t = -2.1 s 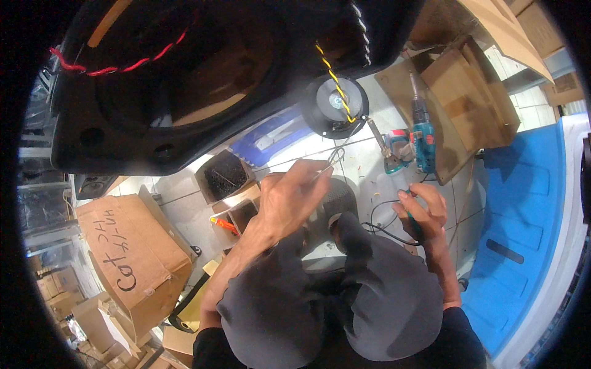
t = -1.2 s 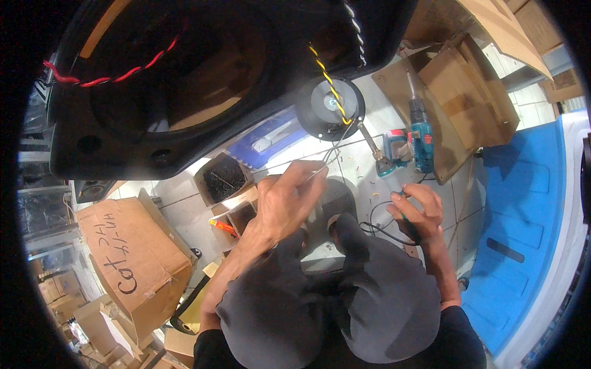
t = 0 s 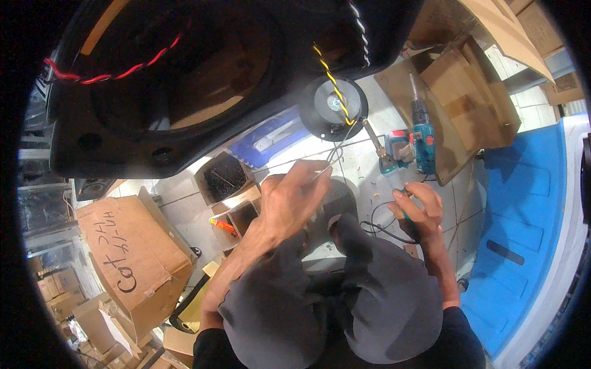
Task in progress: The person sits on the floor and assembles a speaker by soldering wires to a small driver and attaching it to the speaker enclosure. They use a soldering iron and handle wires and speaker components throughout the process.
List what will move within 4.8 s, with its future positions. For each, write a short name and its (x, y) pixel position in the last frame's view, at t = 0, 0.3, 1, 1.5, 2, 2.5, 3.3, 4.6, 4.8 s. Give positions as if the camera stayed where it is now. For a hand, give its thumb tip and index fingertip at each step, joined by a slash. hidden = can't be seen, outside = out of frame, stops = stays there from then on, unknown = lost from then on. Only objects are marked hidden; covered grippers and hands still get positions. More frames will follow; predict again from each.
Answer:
teal soldering iron: (394, 177) (408, 169) (408, 160) (408, 158) (408, 158) (408, 158) (410, 150) (404, 156) (404, 157)
looped solder wire: (334, 157) (334, 158) (333, 157) (333, 157) (333, 156) (333, 155) (333, 155) (325, 169) (325, 169)
left hand: (325, 174)/(319, 166) (325, 175)/(319, 166) (324, 175)/(317, 166) (324, 176)/(319, 166) (326, 177)/(322, 163) (323, 178)/(321, 163) (324, 177)/(321, 162) (315, 188)/(312, 176) (315, 188)/(312, 176)
right hand: (386, 204)/(392, 195) (409, 200)/(414, 178) (424, 179)/(412, 162) (424, 177)/(413, 158) (428, 180)/(413, 159) (427, 181)/(414, 159) (432, 170)/(417, 148) (428, 174)/(409, 152) (427, 175)/(409, 153)

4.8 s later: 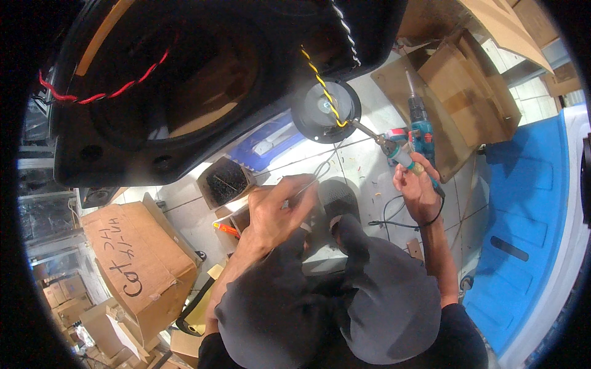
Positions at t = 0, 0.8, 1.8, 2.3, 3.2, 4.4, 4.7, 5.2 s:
teal soldering iron: (401, 156) (435, 175) (462, 213) (383, 159) (376, 118) stops
looped solder wire: (321, 171) (323, 176) (302, 198) (304, 197) (301, 194) (287, 185) (277, 192) hidden
left hand: (312, 190)/(309, 178) (309, 194)/(308, 186) (294, 204)/(293, 201) (294, 202)/(294, 199) (292, 201)/(291, 199) (283, 193)/(283, 188) (275, 201)/(275, 196) (274, 217)/(270, 215)
right hand: (425, 173)/(407, 152) (446, 210)/(443, 181) (441, 231)/(454, 218) (382, 180)/(379, 167) (393, 218)/(401, 219) (398, 211)/(404, 201) (373, 176)/(385, 146) (364, 140)/(374, 105)

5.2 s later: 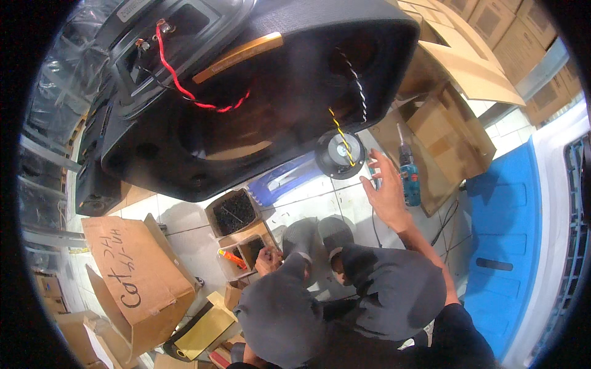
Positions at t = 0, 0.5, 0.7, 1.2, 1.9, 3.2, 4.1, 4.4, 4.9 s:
white and black twisted wire: (357, 86) (357, 86) (357, 86) (388, 90) (389, 86) (383, 87) (374, 91) (374, 92) (376, 101)
cardboard box with handwritten label: (140, 281) (140, 281) (140, 281) (140, 281) (135, 298) (148, 296) (152, 307) (137, 297) (137, 297)
left hand: (275, 250)/(271, 249) (274, 255)/(267, 252) (275, 253)/(269, 251) (290, 253)/(287, 253) (110, 296)/(110, 299) (174, 295)/(159, 288) (211, 253)/(197, 240) (158, 271)/(146, 265) (176, 288)/(153, 268)
right hand: (363, 180)/(372, 151) (374, 145)/(378, 129) (363, 120)/(370, 109) (397, 123)/(394, 114) (399, 120)/(398, 117) (403, 111)/(398, 106) (397, 116)/(392, 108) (396, 119)/(393, 112) (397, 126)/(394, 118)

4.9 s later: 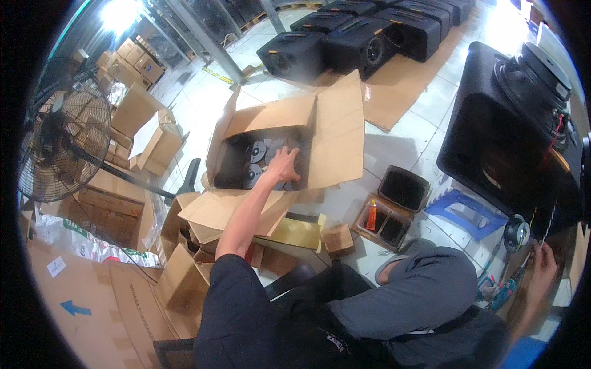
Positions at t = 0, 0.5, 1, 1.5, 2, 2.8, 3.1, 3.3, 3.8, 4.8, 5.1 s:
white and black twisted wire: (550, 224) (550, 219) (562, 223) (561, 221) (570, 230) (570, 230) (570, 230) (570, 230) (570, 230) (551, 242) (558, 234)
round tweeter with silver magnet: (289, 164) (281, 141) (472, 210) hidden hidden (568, 204) (578, 194) hidden hidden (583, 162) (583, 162)
left hand: (296, 180)/(297, 149) (262, 153)/(288, 116) (470, 243)/(489, 164) unknown
right hand: (539, 249)/(539, 244) (537, 243)/(538, 238) (544, 245)/(545, 236) (537, 245)/(538, 238) (549, 253)/(556, 242) unknown

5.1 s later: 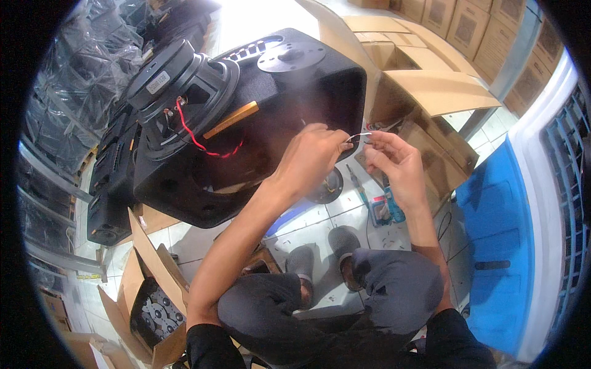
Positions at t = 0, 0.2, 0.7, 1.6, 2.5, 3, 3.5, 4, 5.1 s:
white and black twisted wire: (356, 137) (356, 139) (352, 141) (343, 122) (339, 143) (342, 148) (337, 132) (339, 136) (365, 144)
left hand: (344, 148)/(343, 143) (342, 148)/(342, 144) (335, 149)/(341, 141) (329, 140)/(335, 132) (327, 143)/(330, 126) (326, 150)/(328, 140) (320, 135)/(317, 133) (321, 141)/(325, 124) (351, 152)/(358, 140)
right hand: (370, 148)/(365, 145) (368, 146)/(364, 144) (359, 138)/(356, 140) (363, 146)/(368, 143) (363, 117)/(367, 116) (373, 108)/(376, 107) (361, 168)/(363, 165) (364, 154)/(368, 152) (377, 145)/(378, 147)

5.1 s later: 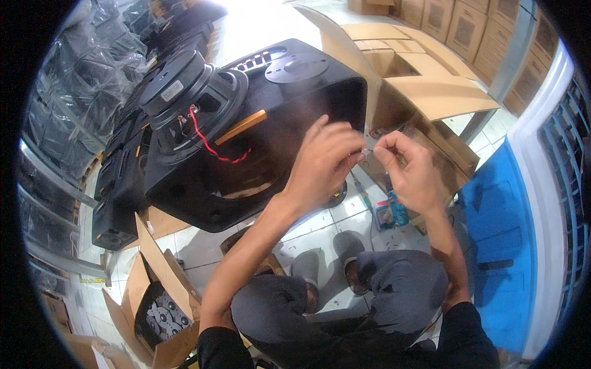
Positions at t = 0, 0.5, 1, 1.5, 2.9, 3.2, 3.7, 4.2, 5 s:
white and black twisted wire: (367, 149) (360, 160) (357, 153) (340, 141) (332, 145) (329, 148) (330, 141) (333, 120) (333, 117)
round tweeter with silver magnet: (296, 71) (296, 71) (296, 71) (296, 71) (296, 71) (296, 71) (301, 65) (304, 46) (297, 66)
left hand: (353, 157)/(360, 145) (342, 166)/(351, 155) (347, 158)/(349, 150) (336, 143)/(337, 136) (305, 92)/(301, 78) (319, 88)/(301, 62) (323, 68)/(303, 51) (307, 32)/(310, 22) (271, 57)/(282, 45)
right hand: (378, 149)/(379, 151) (382, 193)/(385, 195) (364, 159)/(365, 149) (350, 140)/(351, 133) (327, 81)/(329, 78) (331, 79)/(333, 75) (343, 89)/(346, 88) (337, 75)/(335, 75) (321, 61)/(321, 60)

